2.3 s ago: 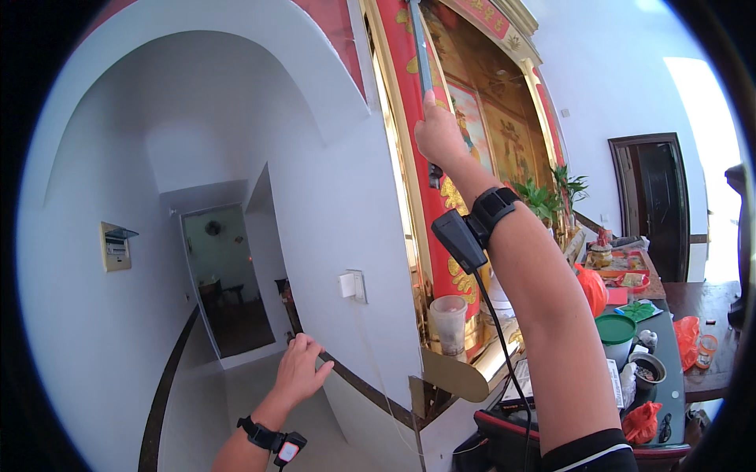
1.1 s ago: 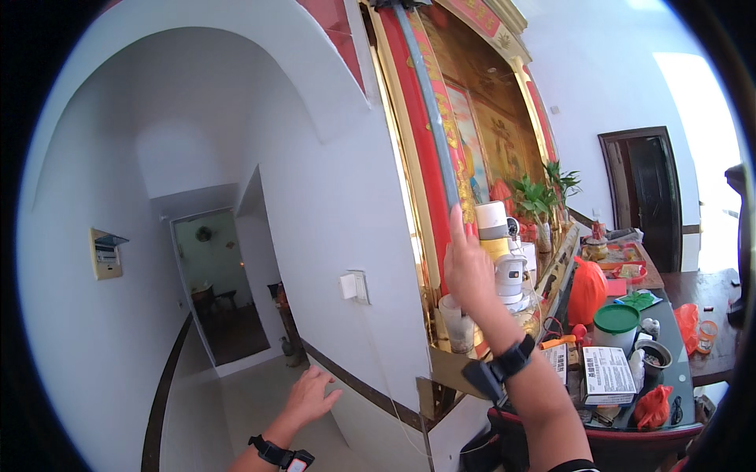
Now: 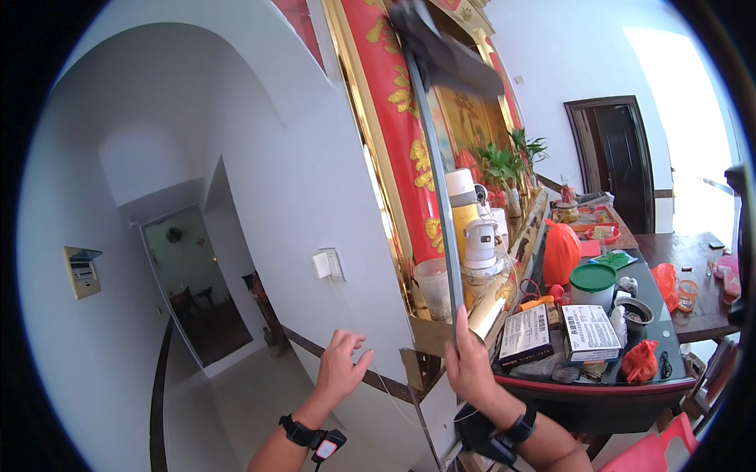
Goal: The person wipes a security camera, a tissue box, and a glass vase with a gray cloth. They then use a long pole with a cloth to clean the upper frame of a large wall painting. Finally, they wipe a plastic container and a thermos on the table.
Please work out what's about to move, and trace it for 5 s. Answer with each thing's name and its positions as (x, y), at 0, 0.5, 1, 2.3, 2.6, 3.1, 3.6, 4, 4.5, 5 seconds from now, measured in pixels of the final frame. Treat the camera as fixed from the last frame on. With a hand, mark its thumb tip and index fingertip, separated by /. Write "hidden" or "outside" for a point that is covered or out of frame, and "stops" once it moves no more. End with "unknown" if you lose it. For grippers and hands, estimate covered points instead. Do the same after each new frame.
long gray pole: (442, 206) (510, 196) (663, 238) (600, 244) (522, 293) (492, 304) (485, 235) (480, 207) (488, 205) (473, 196)
gray cloth: (449, 59) (519, 235) (523, 236) (450, 146) (436, 143) (435, 149) (397, 67) (418, 11) (449, 26) (437, 12)
left hand: (370, 354)/(364, 341) (430, 327)/(422, 308) (485, 237)/(475, 224) (410, 86)/(417, 86) (394, 85)/(399, 88) (415, 112)/(420, 110) (413, 102)/(400, 76) (438, 108)/(390, 82) (454, 110)/(420, 77) (431, 98)/(396, 70)
right hand: (449, 346)/(466, 305) (526, 353)/(546, 306) (651, 381)/(665, 340) (636, 453)/(651, 421) outside/(624, 454) (580, 453)/(581, 427) (561, 395)/(565, 355) (523, 323)/(529, 277) (513, 300)/(521, 258) (502, 309)/(511, 263)

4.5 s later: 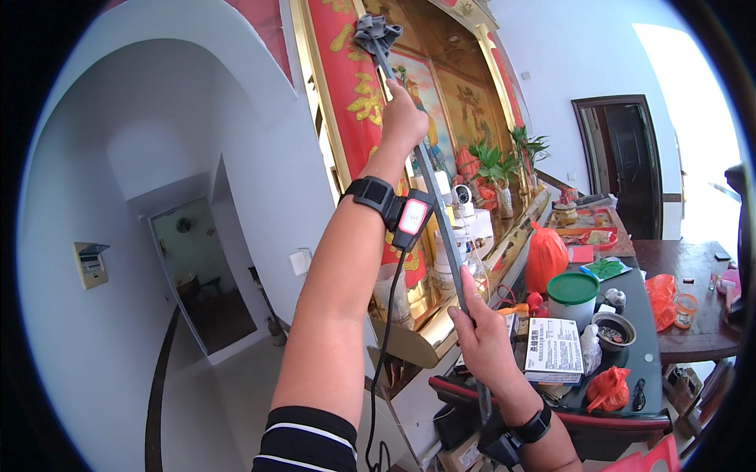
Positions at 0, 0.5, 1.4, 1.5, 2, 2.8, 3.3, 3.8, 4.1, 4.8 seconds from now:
long gray pole: (439, 212) (423, 204) (438, 146) (439, 149) (433, 225) (460, 280) (490, 300) (484, 320) (501, 271) (479, 274)
gray cloth: (376, 35) (355, 25) (379, 17) (381, 18) (410, 65) (410, 112) (425, 138) (418, 154) (430, 109) (414, 132)
left hand: (417, 114)/(383, 82) (391, 103)/(357, 77) (416, 82)/(402, 75) (417, 85)/(401, 77) (418, 150)/(401, 127) (451, 264)/(418, 229) (393, 119)/(384, 113) (373, 106)/(366, 101) (382, 102)/(383, 78) (394, 129)/(396, 125)
right hand: (452, 312)/(466, 269) (445, 319)/(457, 274) (441, 194)/(450, 158) (443, 199)/(452, 163) (439, 301)/(452, 252) (497, 433)/(509, 402) (547, 467)/(555, 447) outside/(543, 457) (539, 430)/(553, 391) (517, 406)/(525, 358)

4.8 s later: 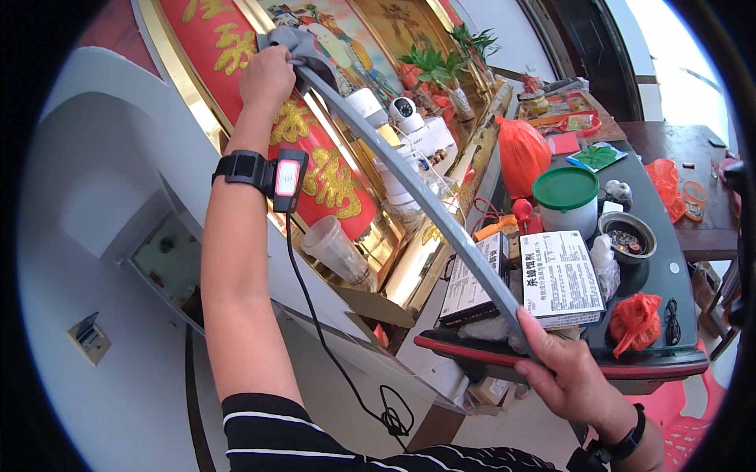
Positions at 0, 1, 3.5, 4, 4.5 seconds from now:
long gray pole: (428, 203) (490, 306) (712, 351) hidden (604, 447)
gray cloth: (301, 57) (359, 154) hidden hidden (251, 403)
left hand: (284, 64)/(287, 59) (301, 92)/(301, 94) unknown
right hand: (521, 372)/(520, 308) (580, 465)/(586, 415) unknown

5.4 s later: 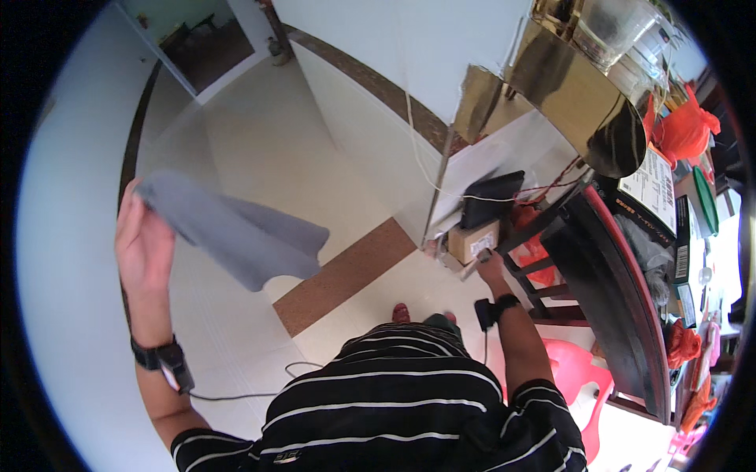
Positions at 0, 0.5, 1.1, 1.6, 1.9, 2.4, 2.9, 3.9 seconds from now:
long gray pole: (480, 260) (475, 214) (475, 267) (518, 257) (508, 232) (515, 234) (512, 220) (511, 257)
gray cloth: (236, 232) (235, 253) (261, 234) (265, 237) (263, 242) (268, 246) (282, 237) (378, 205)
left hand: (134, 200)/(146, 177) (154, 236)/(158, 221) (168, 228)/(173, 216) (173, 227)/(180, 212) (175, 231)/(180, 215) (175, 237)/(180, 222) (198, 221)/(202, 212) (332, 188)/(331, 180)
right hand: (477, 259)/(481, 254) (468, 225)/(474, 221) (472, 270)/(473, 262) (519, 237)/(526, 236) (508, 211)/(518, 207) (515, 214)/(524, 213) (511, 195)/(520, 200) (458, 284)/(461, 255)

